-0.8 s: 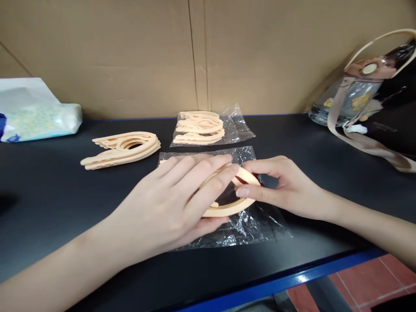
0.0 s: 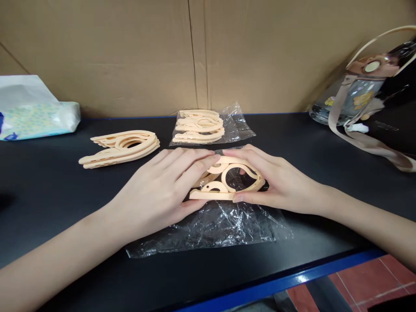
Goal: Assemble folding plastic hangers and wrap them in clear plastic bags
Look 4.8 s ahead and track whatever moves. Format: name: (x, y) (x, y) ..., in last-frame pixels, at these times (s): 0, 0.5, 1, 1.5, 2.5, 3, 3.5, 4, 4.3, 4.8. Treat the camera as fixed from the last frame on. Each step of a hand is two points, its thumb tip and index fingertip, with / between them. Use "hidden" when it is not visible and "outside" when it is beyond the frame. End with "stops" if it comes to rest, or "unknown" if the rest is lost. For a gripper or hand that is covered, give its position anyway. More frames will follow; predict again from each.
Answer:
peach folding plastic hanger: (228, 179) (229, 184) (231, 186) (262, 165) (259, 170) (255, 175) (252, 178) (251, 180) stops
left hand: (208, 189)/(216, 159) (213, 194)/(222, 167) (211, 187)/(218, 163) (207, 182)/(206, 154) (209, 190)/(215, 168) (212, 199)/(224, 186) (212, 201)/(220, 188) (213, 199)/(217, 192) stops
right hand: (234, 200)/(222, 154) (233, 203)/(222, 157) (233, 206)/(223, 162) (261, 181)/(252, 152) (260, 182)/(253, 153) (257, 186)/(248, 158) (254, 191)/(246, 162) (255, 194)/(244, 166) (254, 196)/(244, 166) (252, 197)/(242, 167)

